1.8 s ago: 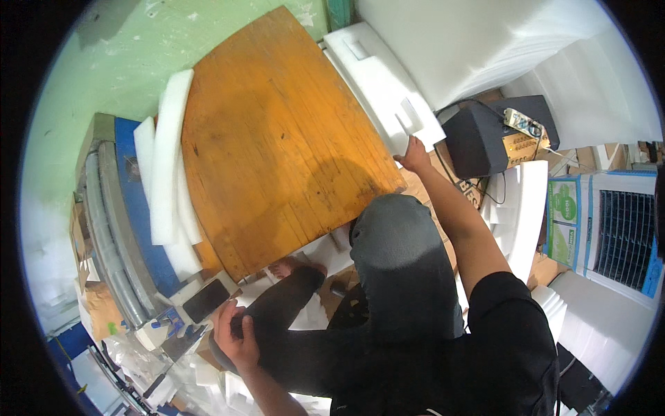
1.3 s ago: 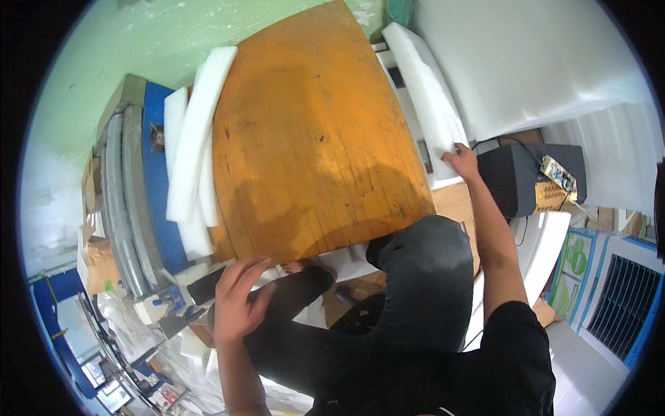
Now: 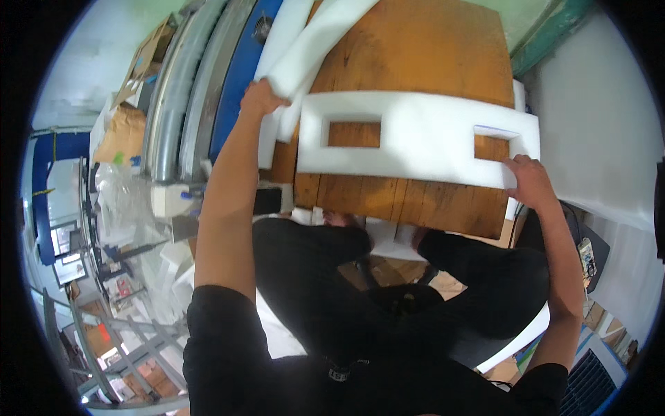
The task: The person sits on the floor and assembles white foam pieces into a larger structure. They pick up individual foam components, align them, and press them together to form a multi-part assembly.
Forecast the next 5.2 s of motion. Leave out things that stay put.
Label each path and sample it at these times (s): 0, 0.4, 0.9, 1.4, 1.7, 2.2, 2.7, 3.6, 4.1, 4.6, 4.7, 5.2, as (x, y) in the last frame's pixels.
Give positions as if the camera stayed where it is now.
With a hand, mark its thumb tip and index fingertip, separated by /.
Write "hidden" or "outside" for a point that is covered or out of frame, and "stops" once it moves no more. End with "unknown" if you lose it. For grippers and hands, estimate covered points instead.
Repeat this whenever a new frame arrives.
white foam panel with two rectangular cutouts: (424, 138) (410, 160) (411, 188) (405, 166) (408, 158) (326, 178) (326, 178) (364, 169) (362, 149) (366, 149) (369, 148) (382, 143)
long white foam strip: (317, 40) (254, 67) (316, 95) (329, 93) (316, 89) (444, 66) (346, 27) (288, 23) (250, 22) (229, 22) (224, 24) (213, 23)
left hand: (287, 105)/(262, 85) (220, 74)/(253, 62) (160, 163)/(241, 62) (252, 134)/(263, 79) (246, 137)/(260, 83) (381, 193)/(405, 143) (319, 114)/(275, 73) (345, 150)/(348, 129) (354, 181)/(368, 166) (357, 186)/(370, 168) (358, 186)/(371, 168) (362, 187)/(376, 168)
right hand: (514, 191)/(508, 163) (506, 195)/(499, 160) (479, 184)/(481, 150) (460, 185)/(477, 156) (458, 193)/(474, 161) (448, 126)/(432, 105) (444, 117)/(429, 63) (325, 58)/(272, 35) (237, 56)/(200, 44) (178, 62)/(160, 50) (172, 64)/(151, 53) (149, 63)/(135, 53)

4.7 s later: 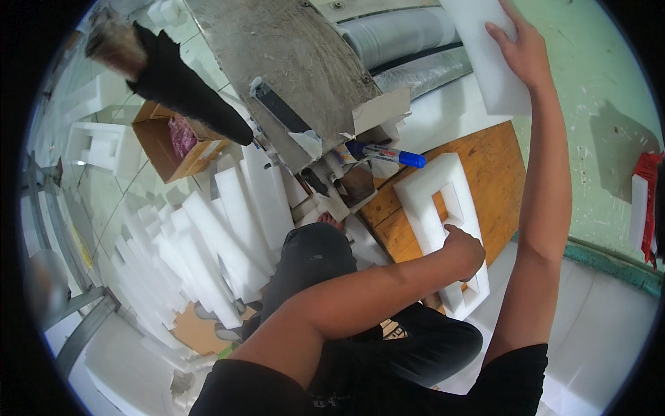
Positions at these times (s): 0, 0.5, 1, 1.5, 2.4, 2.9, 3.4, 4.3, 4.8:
white foam panel with two rectangular cutouts: (445, 232) (450, 234) (448, 235) (454, 239) (452, 240) (453, 241) (460, 264) (435, 276) (435, 276)
long white foam strip: (488, 42) (480, 18) (481, 13) (554, 128) (555, 119) (524, 130) (576, 234) (464, 257) (461, 254)
left hand: (455, 271)/(461, 262) (455, 272)/(461, 264) (459, 275)/(467, 266) (461, 291)/(466, 285) (448, 299)/(459, 287) (434, 310)/(447, 297) (460, 226)/(460, 210) (436, 188)/(426, 152) (440, 184)/(423, 153)
right hand: (493, 28)/outside outside outside (571, 229)/(583, 206) (575, 217)/(572, 193) (558, 226)/(565, 200) (555, 288)/(561, 275) (472, 315)/(485, 305) (473, 313)/(486, 304)

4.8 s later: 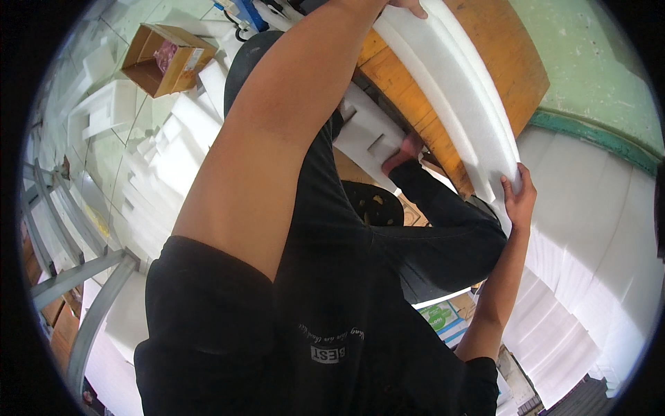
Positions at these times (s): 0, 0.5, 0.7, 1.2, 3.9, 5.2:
long white foam strip: (470, 92) (469, 89) (468, 86) (467, 90) (486, 147) (467, 116)
right hand: (504, 176)/(517, 165) (503, 177)/(516, 163) (501, 177)/(512, 154) (500, 176)/(501, 149) (488, 190)/(501, 176) (506, 150)/(524, 161)

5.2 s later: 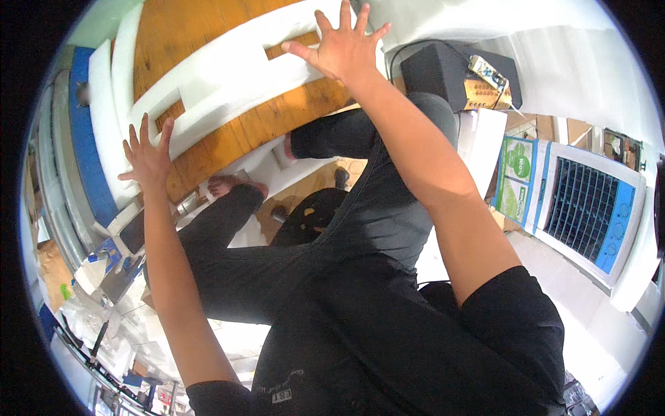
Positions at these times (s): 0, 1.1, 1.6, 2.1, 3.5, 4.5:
long white foam strip: (237, 96) hidden hidden hidden (212, 99) (232, 95)
right hand: (284, 48)/(321, 7) (299, 40)/(328, 8) (268, 54)/(283, 18) (275, 81)/(257, 55) (232, 76)/(223, 52) (379, 94)/(390, 70)

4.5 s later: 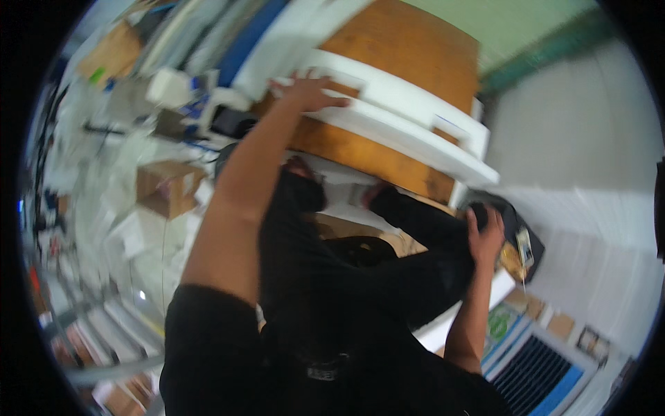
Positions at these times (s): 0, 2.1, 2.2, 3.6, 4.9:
long white foam strip: (393, 129) (370, 135) (368, 136) (391, 97) (433, 145)
left hand: (348, 108)/(329, 78) (314, 95)/(306, 73) (314, 95)/(306, 73) (325, 72)/(318, 71) (471, 197)/(493, 183)
right hand: (471, 213)/(486, 205) (479, 240)/(495, 248) (479, 241)/(496, 250) (402, 308)/(411, 309) (433, 336)/(436, 334)

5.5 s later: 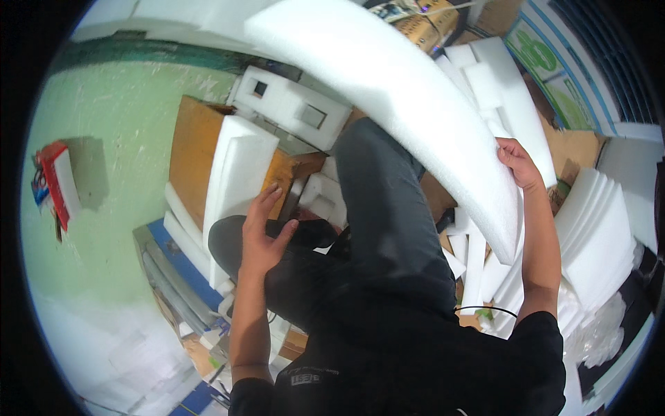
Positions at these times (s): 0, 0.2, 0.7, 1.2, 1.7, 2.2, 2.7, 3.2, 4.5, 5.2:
wide white foam plank: (405, 104) (400, 103) (437, 149) (411, 140) (412, 140) (412, 140) (412, 140) (412, 140) (418, 144) (399, 149)
wide white foam plank: (516, 104) (516, 104) (516, 104) (516, 104) (516, 104) (516, 104) (519, 125) (510, 112) (412, 125) (386, 127)
left hand: (294, 222)/(280, 191) (294, 232)/(277, 206) (347, 149)/(333, 141) (359, 156)/(349, 150) (345, 194)/(338, 185) (341, 216)/(333, 207) (343, 220)/(335, 212) (351, 221)/(342, 213) (334, 190)/(328, 178) (320, 217)/(309, 202)
right hand: (497, 150)/(485, 143) (487, 135)/(478, 132) (481, 167)/(475, 177) (457, 154)/(461, 148) (501, 128)/(516, 128) (536, 146)/(552, 145) (518, 159)/(537, 152) (519, 158)/(528, 153) (501, 197)/(503, 153) (428, 150)/(431, 133)

